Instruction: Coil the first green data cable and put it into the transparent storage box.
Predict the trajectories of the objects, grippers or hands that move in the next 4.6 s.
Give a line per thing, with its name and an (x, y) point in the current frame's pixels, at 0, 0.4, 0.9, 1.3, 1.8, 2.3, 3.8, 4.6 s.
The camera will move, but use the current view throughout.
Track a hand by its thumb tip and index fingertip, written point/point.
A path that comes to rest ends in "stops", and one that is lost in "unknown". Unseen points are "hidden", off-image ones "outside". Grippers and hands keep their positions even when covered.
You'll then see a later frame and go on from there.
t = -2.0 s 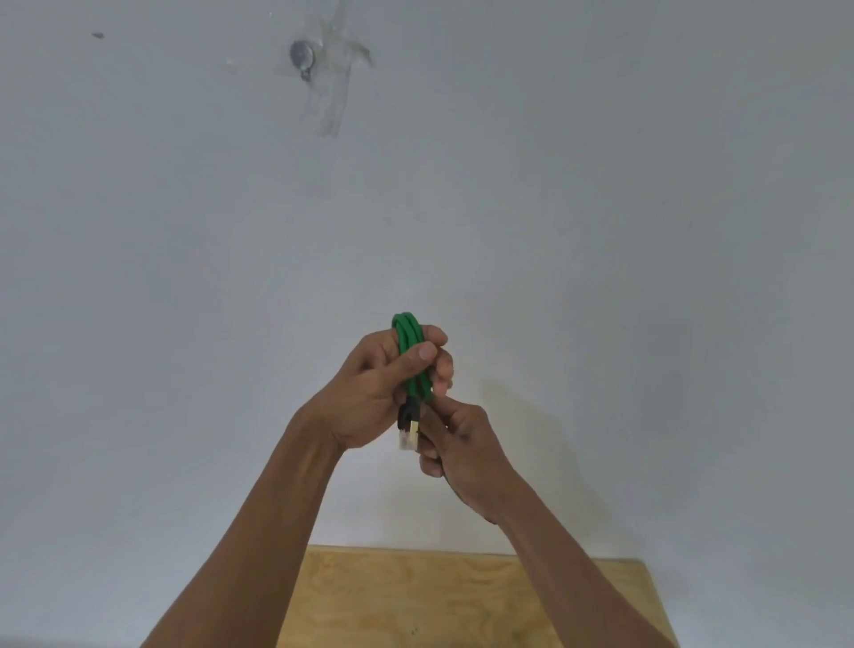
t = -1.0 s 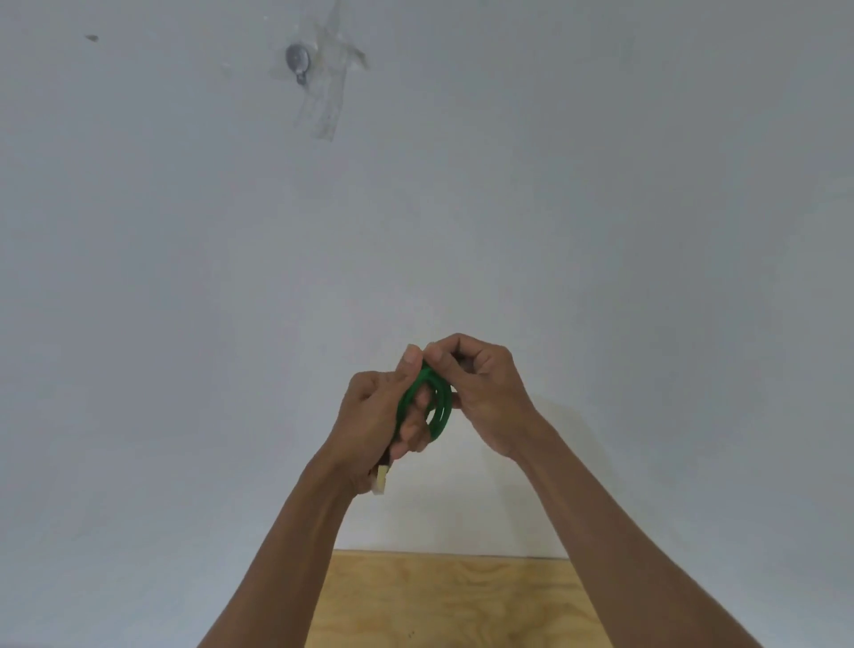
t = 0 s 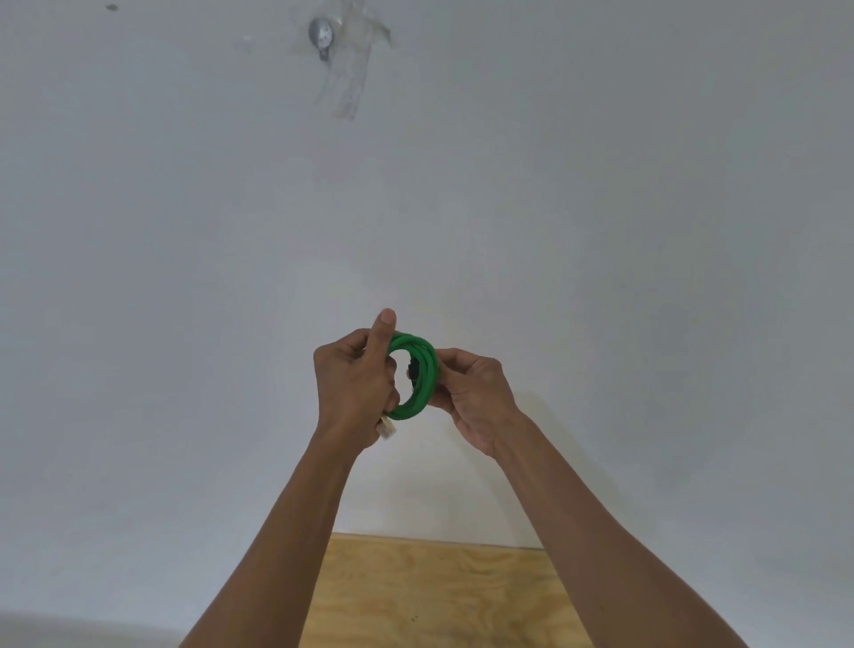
green data cable: (412, 375) (407, 383) (398, 399) (395, 417) (384, 444) (382, 467) outside outside
left hand: (392, 310)/(398, 358) (385, 321)/(378, 369) (377, 338)/(384, 384) (378, 350)/(390, 384) (376, 373)/(385, 418) (367, 397)/(367, 454) outside outside
right hand: (423, 362)/(412, 362) (407, 376)/(400, 373) (404, 386)/(391, 385) (394, 426)/(388, 382) (403, 427)/(388, 406) (399, 460)/(402, 447) outside outside

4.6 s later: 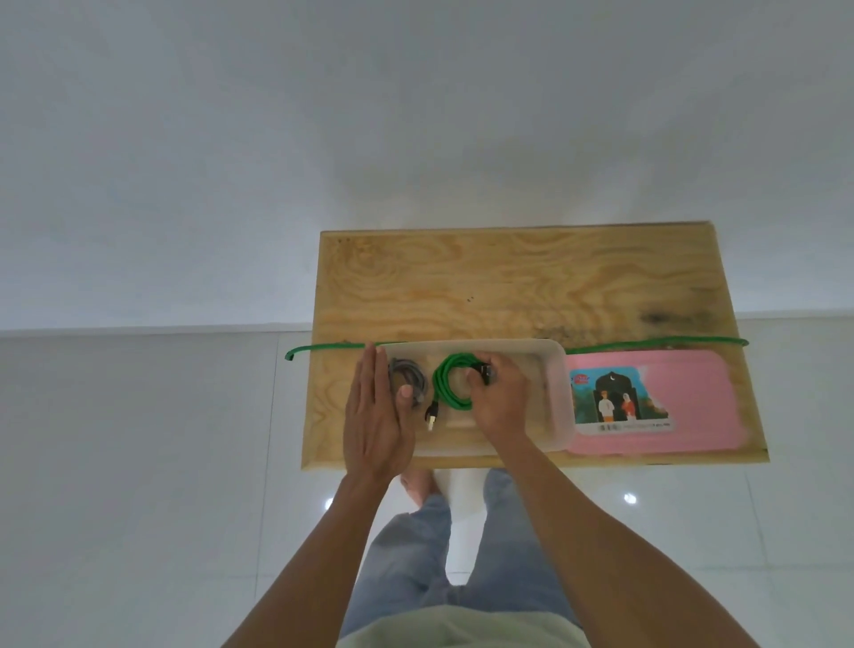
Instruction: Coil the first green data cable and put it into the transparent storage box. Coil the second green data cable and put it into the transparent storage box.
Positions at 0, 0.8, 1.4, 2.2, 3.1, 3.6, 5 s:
green data cable: (576, 350) (576, 350) (576, 350) (466, 347) (443, 50) (444, 23) outside
left hand: (401, 385)/(377, 352) (399, 383)/(375, 350) (394, 309)/(383, 288) (400, 328)/(398, 329) (383, 136)/(392, 155) (348, 83)/(379, 104) unknown
right hand: (468, 374)/(474, 360) (466, 384)/(491, 352) (479, 303)/(486, 285) (487, 345)/(484, 337) (465, 52)/(476, 49) (451, 134)/(450, 146) unknown

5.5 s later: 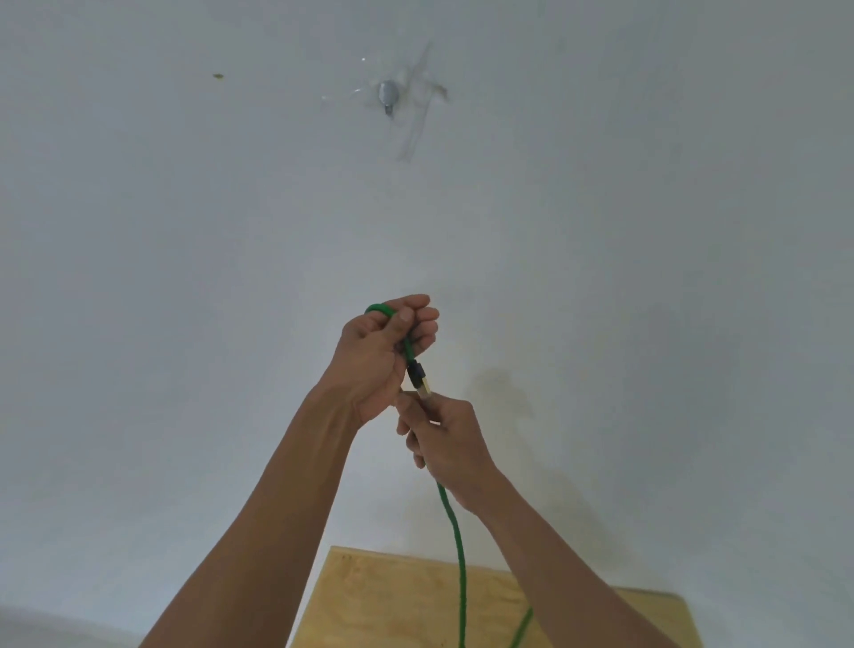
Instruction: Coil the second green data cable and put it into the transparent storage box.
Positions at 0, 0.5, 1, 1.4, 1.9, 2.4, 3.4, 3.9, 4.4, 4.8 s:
green data cable: (408, 350) (424, 381) (458, 386) (450, 360) (430, 337) (460, 387) (467, 342) (437, 360) (445, 396) (484, 440)
left hand: (408, 314)/(429, 306) (424, 351)/(433, 381) (476, 378)/(492, 400) (463, 338)/(481, 335) (447, 323)/(465, 324) (463, 345)/(490, 397) (483, 312)/(499, 321) (453, 342)/(466, 348) (464, 376)/(477, 390) (481, 386)/(500, 455)
right hand: (399, 397)/(396, 423) (433, 377)/(435, 367) (454, 354)/(447, 356) (463, 382)/(444, 395) (449, 413)/(444, 407) (462, 374)/(472, 352) (470, 420)/(450, 414) (463, 456)/(466, 445) (477, 415)/(476, 412) (482, 408)/(491, 387)

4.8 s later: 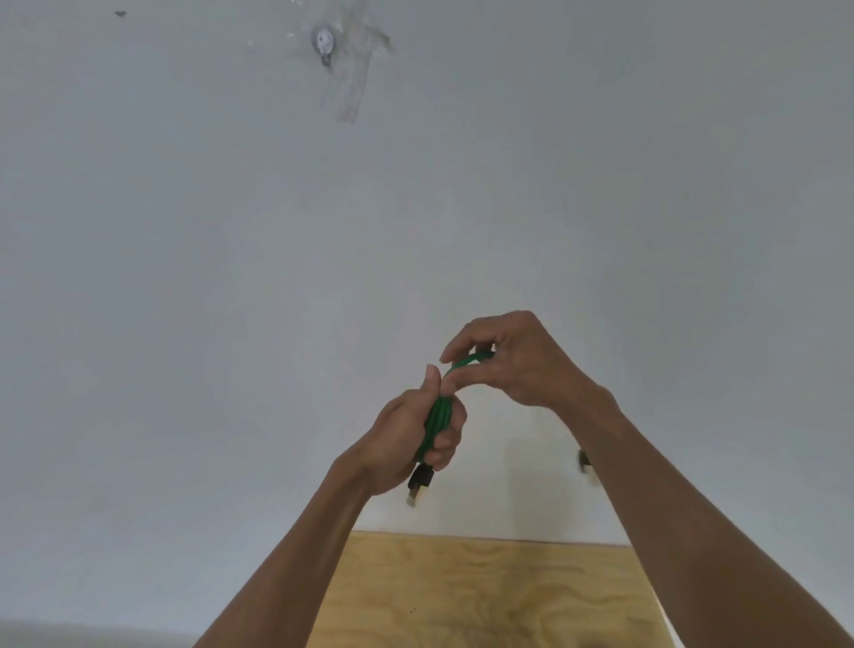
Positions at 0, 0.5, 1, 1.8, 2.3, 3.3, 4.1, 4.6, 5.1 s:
green data cable: (439, 417) (436, 371) (415, 357) (434, 399) (444, 410) (425, 388) (449, 389) (442, 395) (425, 412)
left hand: (436, 362)/(455, 431) (460, 330)/(472, 358) (435, 331)/(444, 347) (432, 340)/(454, 414) (429, 327)/(435, 399) (408, 329)/(422, 371) (440, 343)/(441, 362) (429, 368)/(434, 374) (421, 388)/(428, 386)
right hand: (437, 384)/(445, 362) (447, 403)/(438, 419) (435, 430)/(429, 433) (441, 394)/(456, 383) (438, 362)/(458, 368) (417, 391)/(432, 361) (443, 374)/(449, 368) (440, 377)/(438, 373) (429, 398)/(420, 366)

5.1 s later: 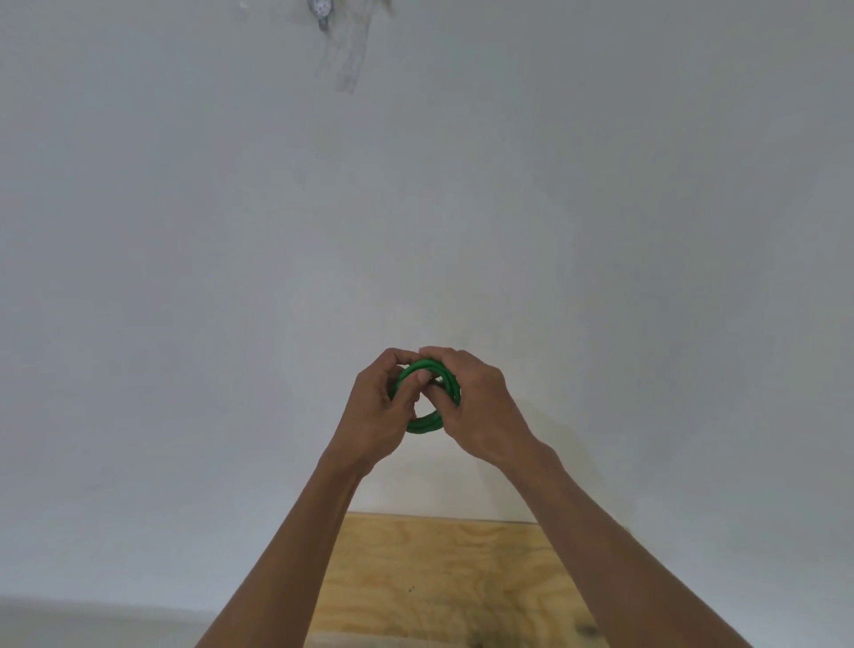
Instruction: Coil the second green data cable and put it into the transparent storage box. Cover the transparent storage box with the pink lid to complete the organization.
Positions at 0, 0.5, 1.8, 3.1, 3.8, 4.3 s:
green data cable: (427, 394) (406, 434) outside outside stops
left hand: (422, 371)/(430, 368) (404, 411)/(412, 407) outside/(323, 627) outside/(326, 628) (537, 641)/(515, 610) outside
right hand: (430, 380)/(422, 348) (415, 422)/(418, 394) outside outside/(464, 644) outside outside

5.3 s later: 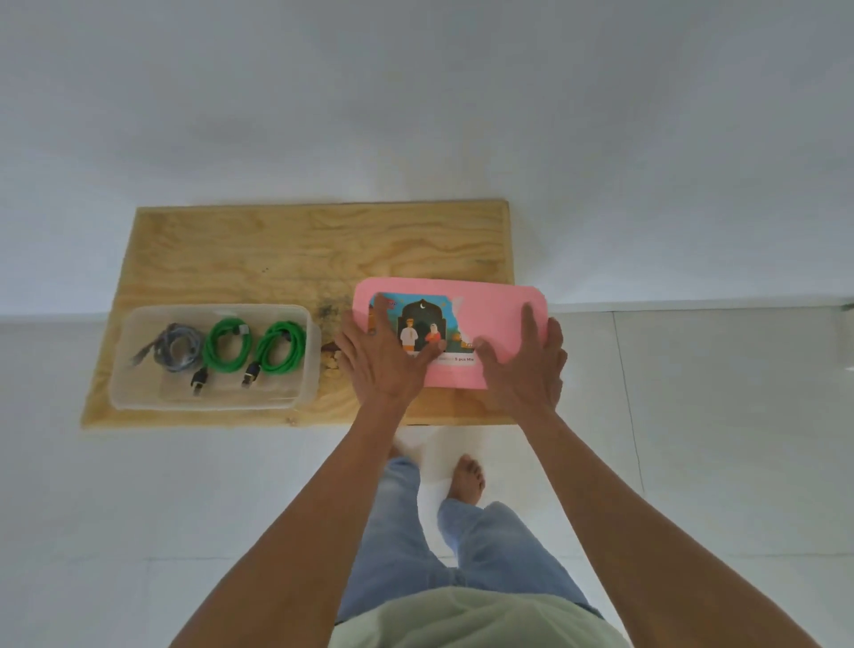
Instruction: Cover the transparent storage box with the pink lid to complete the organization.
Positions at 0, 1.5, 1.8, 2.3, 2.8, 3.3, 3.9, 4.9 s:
pink lid with picture sticker: (450, 333) (197, 353) (198, 352) (203, 351) (206, 349) (209, 337) (237, 215) (225, 211)
transparent storage box: (215, 357) (215, 357) (215, 357) (215, 357) (215, 357) (217, 345) (241, 225) (225, 222)
left hand: (444, 337)/(379, 295) (190, 360)/(132, 322) (195, 361)/(134, 317) (189, 355)/(144, 306) (190, 351)/(157, 309) (201, 340)/(175, 309) (229, 223)/(201, 202) (201, 256)/(183, 224)
right hand: (482, 338)/(531, 304) (238, 359)/(282, 319) (237, 355)/(283, 312) (232, 350)/(278, 306) (234, 349)/(277, 308) (231, 342)/(280, 306) (259, 222)/(301, 192) (270, 269)/(289, 227)

